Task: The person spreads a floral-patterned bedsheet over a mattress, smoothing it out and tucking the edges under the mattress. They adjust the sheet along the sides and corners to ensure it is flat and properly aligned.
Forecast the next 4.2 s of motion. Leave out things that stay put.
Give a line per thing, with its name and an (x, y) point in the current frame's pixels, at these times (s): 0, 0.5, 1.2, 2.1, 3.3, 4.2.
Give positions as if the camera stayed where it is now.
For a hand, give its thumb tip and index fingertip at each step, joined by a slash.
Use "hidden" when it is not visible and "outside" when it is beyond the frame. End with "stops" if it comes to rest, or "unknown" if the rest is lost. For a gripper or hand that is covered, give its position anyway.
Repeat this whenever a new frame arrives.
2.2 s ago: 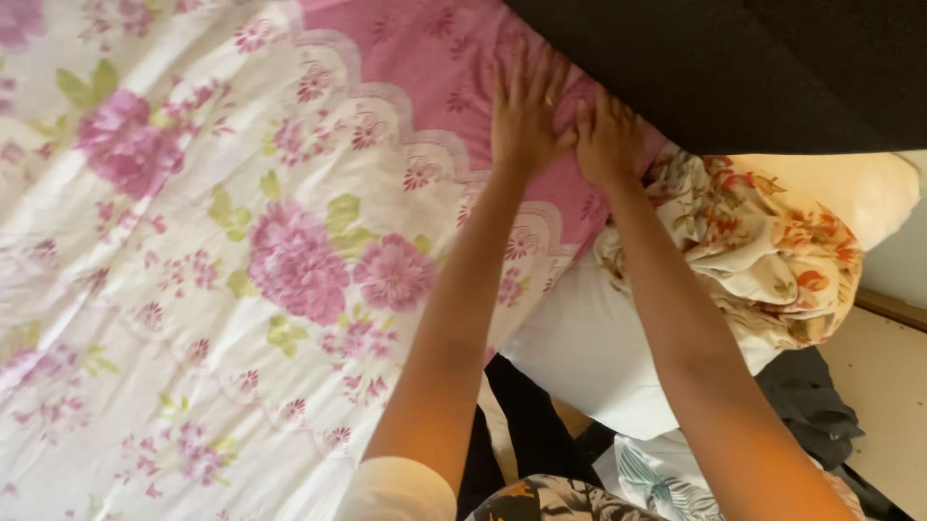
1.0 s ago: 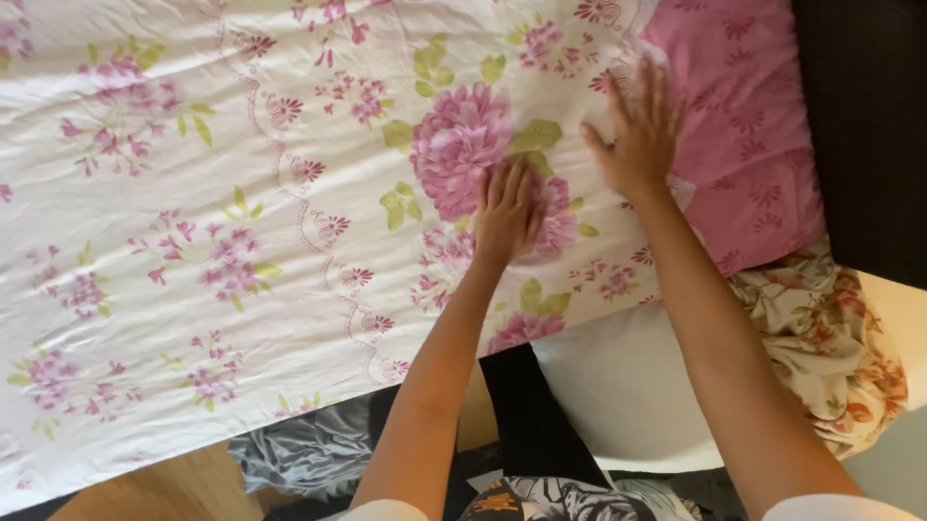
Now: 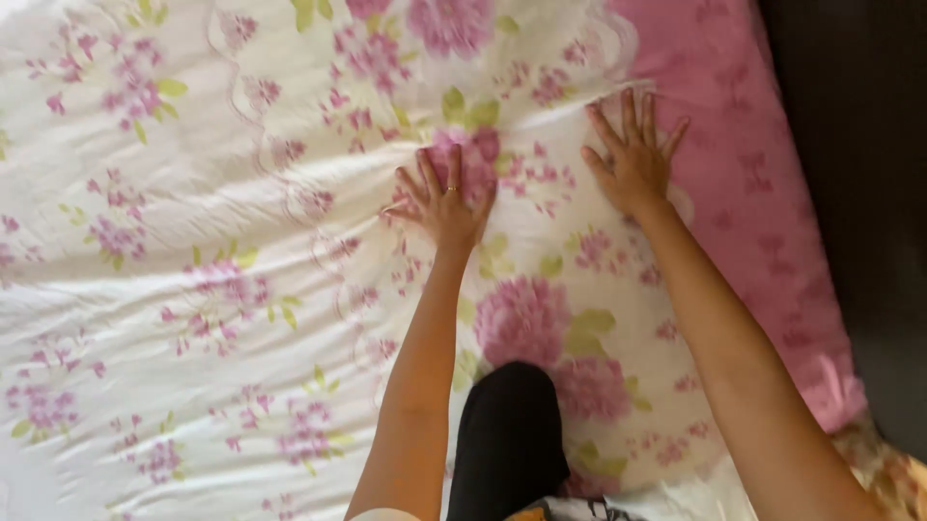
pink and white floral bedsheet: (391, 246) (387, 106) (360, 37) (348, 31) outside outside
left hand: (492, 186)/(454, 150) outside (496, 8)/outside (475, 16)/outside outside outside
right hand: (579, 154)/(592, 109) outside outside outside outside unknown

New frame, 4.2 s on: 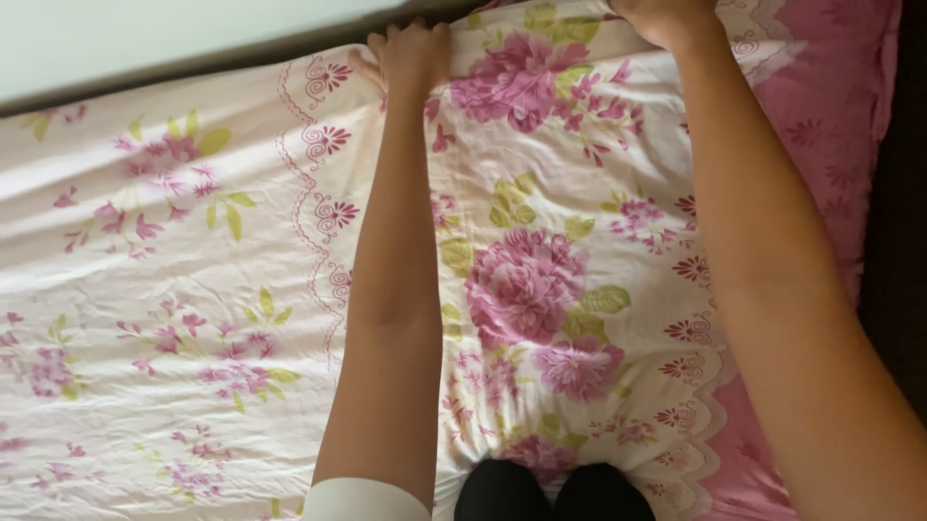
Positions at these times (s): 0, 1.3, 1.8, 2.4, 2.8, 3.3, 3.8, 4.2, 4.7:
pink and white floral bedsheet: (442, 275) (414, 275) (362, 270) (288, 285) (290, 287) (268, 286) (299, 284) (284, 270) (327, 276)
left hand: (435, 27)/(427, 45) (351, 65)/(316, 67) (346, 96)/(321, 81) (212, 102)/(219, 108) (209, 120)/(209, 110) (215, 108)/(165, 73) (208, 103)/(208, 130) (175, 89)/(183, 101) (483, 134)/(460, 73)

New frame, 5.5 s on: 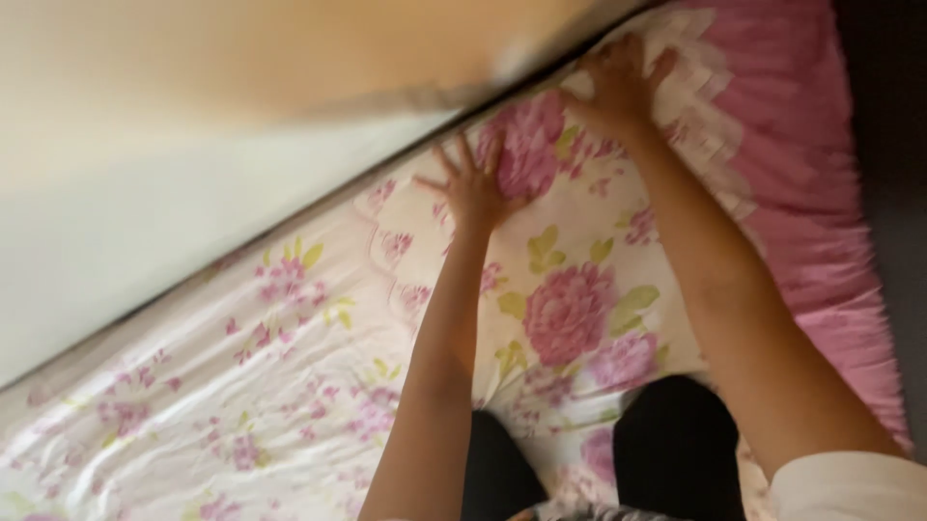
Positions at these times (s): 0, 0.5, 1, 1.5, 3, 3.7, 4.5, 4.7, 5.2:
pink and white floral bedsheet: (485, 304) (505, 286) (495, 314) (498, 316) (432, 360) (342, 398) (336, 386) (317, 395) (325, 387)
left hand: (539, 195)/(497, 132) (607, 125)/(561, 81) (648, 91)/(584, 69) (655, 87)/(596, 51) (512, 174)/(474, 143) (279, 302)/(237, 290) (279, 302)/(229, 291) (282, 313)/(232, 285) (280, 315)/(225, 270)
right hand: (558, 100)/(584, 62) (722, 32)/(722, 5) (692, 1)/(706, 17) (747, 25)/outside (663, 74)/(709, 36) (329, 283)/(329, 220) (298, 286)/(308, 222) (313, 278)/(312, 222) (335, 262)/(340, 201)

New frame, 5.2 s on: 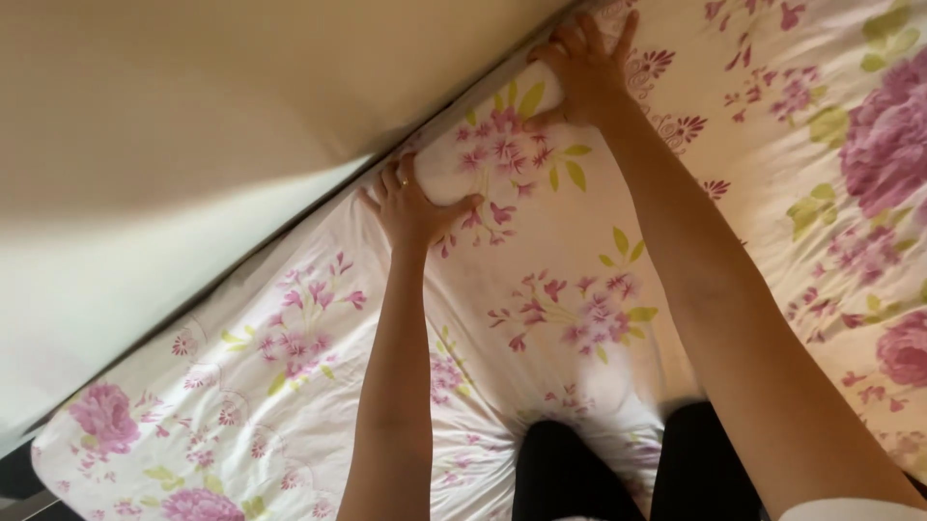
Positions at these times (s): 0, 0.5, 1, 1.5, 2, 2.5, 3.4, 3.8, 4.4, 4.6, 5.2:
pink and white floral bedsheet: (536, 289) (551, 293) (569, 304) (547, 329) (591, 364) (570, 457) outside outside outside (616, 500) outside
left hand: (481, 203)/(409, 158) (473, 203)/(401, 171) (518, 254)/(459, 225) (524, 238)/(459, 214) (517, 241)/(460, 230) (593, 414)/(561, 404) outside/(618, 502) outside/(631, 519) (654, 519)/(644, 514) (650, 516)/(638, 510) outside
right hand: (531, 137)/(537, 54) (524, 147)/(532, 65) (567, 211)/(576, 154) (566, 201)/(606, 136) (582, 234)/(592, 181) (647, 359)/(656, 327) (691, 514)/(704, 479) outside/(704, 493) (776, 486)/(781, 488) (763, 471)/(769, 468) (792, 493)/(835, 481)

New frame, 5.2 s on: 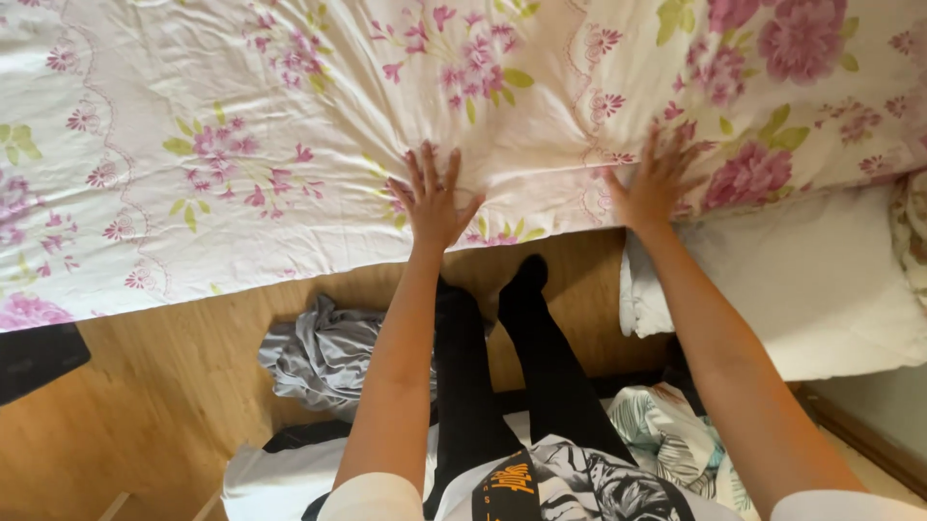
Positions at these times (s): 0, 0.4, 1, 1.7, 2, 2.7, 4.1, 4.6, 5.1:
pink and white floral bedsheet: (406, 130) (321, 141) (208, 138) (160, 44) (128, 17) (73, 49) (18, 18) outside outside
left hand: (482, 200)/(458, 152) (435, 200)/(393, 152) (409, 226)/(398, 184) (374, 252)/(383, 236) (367, 246)/(374, 241) (238, 197)/(258, 158) (164, 221)/(169, 207) (134, 189)/(139, 178) (84, 192)/(96, 173)
right hand: (604, 170)/(653, 124) (473, 179)/(495, 123) (493, 203)/(537, 188) (546, 233)/(538, 236) (482, 221)/(475, 205) (376, 260)/(379, 261) (199, 266)/(203, 272) (156, 288)/(158, 284) (149, 287)/(146, 293)

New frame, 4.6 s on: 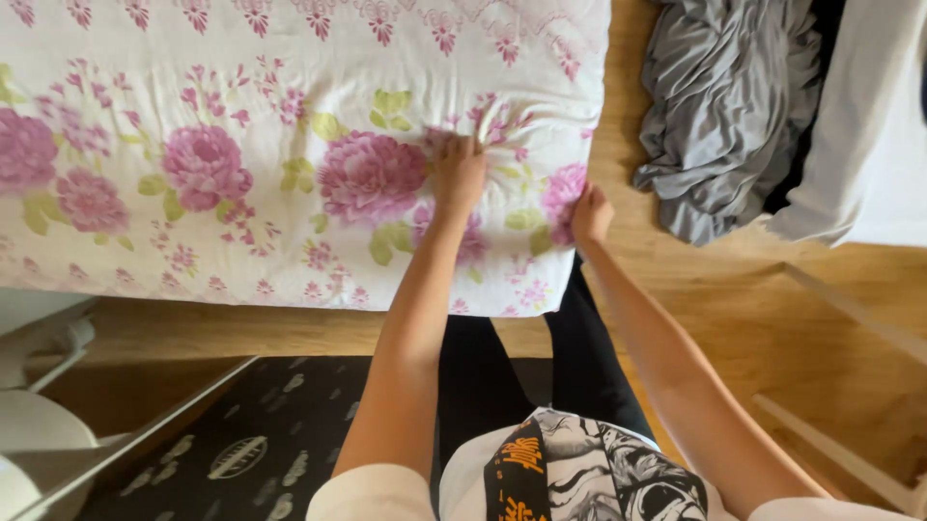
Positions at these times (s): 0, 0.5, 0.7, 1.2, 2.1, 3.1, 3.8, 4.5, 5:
pink and white floral bedsheet: (304, 152) (267, 142) (283, 148) (295, 160) (262, 166) (247, 156) (200, 156) (163, 154) (131, 160)
left hand: (482, 155)/(473, 145) (478, 185)/(464, 157) (459, 206)/(436, 163) (441, 210)/(443, 190) (402, 229)/(382, 188) (296, 223)/(257, 182) (110, 159)/(70, 124) (77, 156)/(71, 149) outside
right hand: (588, 184)/(581, 196) (588, 180)/(591, 196) (584, 186)/(600, 192) (481, 233)/(505, 190) (491, 230)/(506, 218) (343, 211)/(363, 174) (148, 160)/(153, 129) (118, 163)/(120, 145) (13, 173)/(3, 140)

